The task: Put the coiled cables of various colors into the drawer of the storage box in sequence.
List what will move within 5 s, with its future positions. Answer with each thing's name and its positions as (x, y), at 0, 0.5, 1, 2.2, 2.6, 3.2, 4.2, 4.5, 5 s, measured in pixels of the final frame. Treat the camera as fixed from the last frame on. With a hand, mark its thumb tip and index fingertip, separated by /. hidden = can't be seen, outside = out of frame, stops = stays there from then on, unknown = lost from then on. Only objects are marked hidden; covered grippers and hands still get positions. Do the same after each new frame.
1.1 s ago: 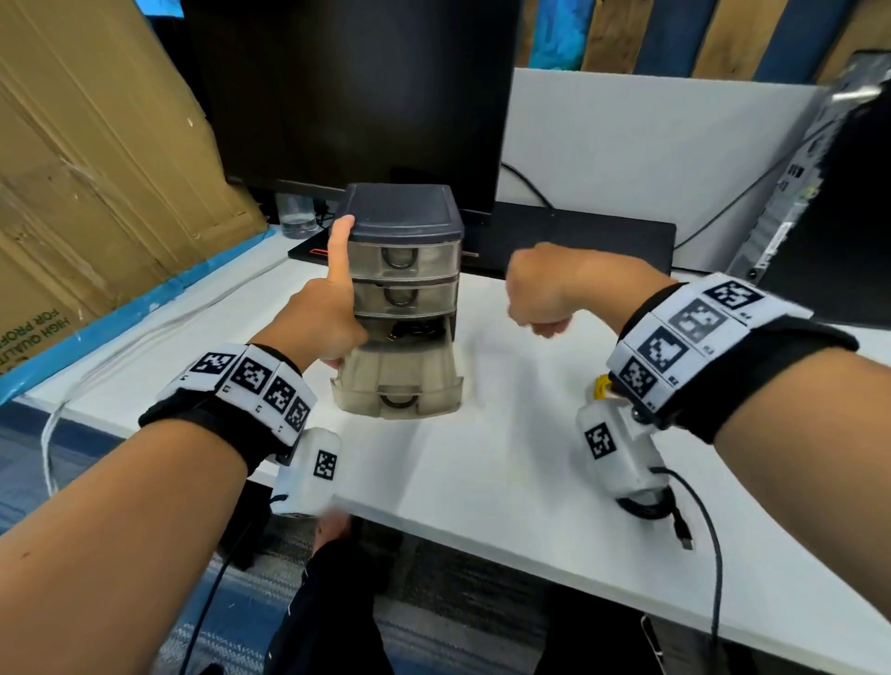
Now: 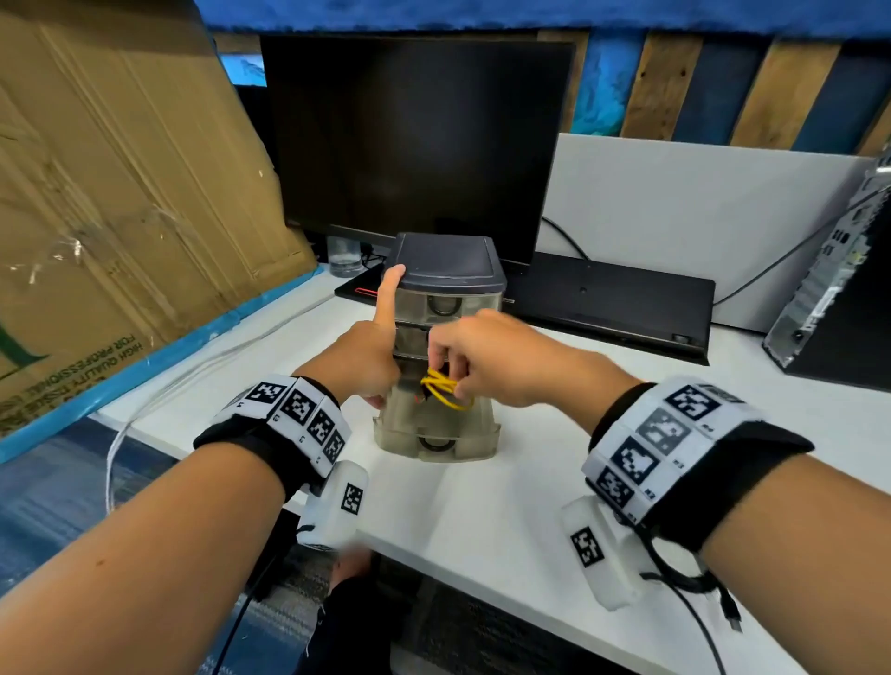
coiled yellow cable: (443, 388) (406, 397) (420, 389) (420, 389) (420, 389) (420, 389) hidden hidden hidden
coiled black USB cable: (685, 566) (685, 566) (685, 566) (448, 416) (446, 419) (461, 372) hidden hidden hidden
translucent plastic drawer: (437, 423) (437, 423) (437, 423) (437, 423) (434, 428) (440, 385) (440, 373) stops
left hand: (387, 372)/(401, 259) (390, 373)/(400, 258) (396, 375)/(398, 261) (397, 380)/(398, 259) (397, 366)/(404, 262) (434, 281)/(437, 269) (437, 272)/(438, 265) (442, 270)/(441, 267) (442, 267)/(435, 265)
right hand: (459, 392)/(440, 374) (430, 403)/(411, 397) (595, 452)/(581, 452) (447, 404)/(466, 401) (454, 445)/(450, 409) (466, 384)/(495, 354) (484, 317)/(509, 238) (469, 296)/(470, 265) (464, 295)/(468, 263)

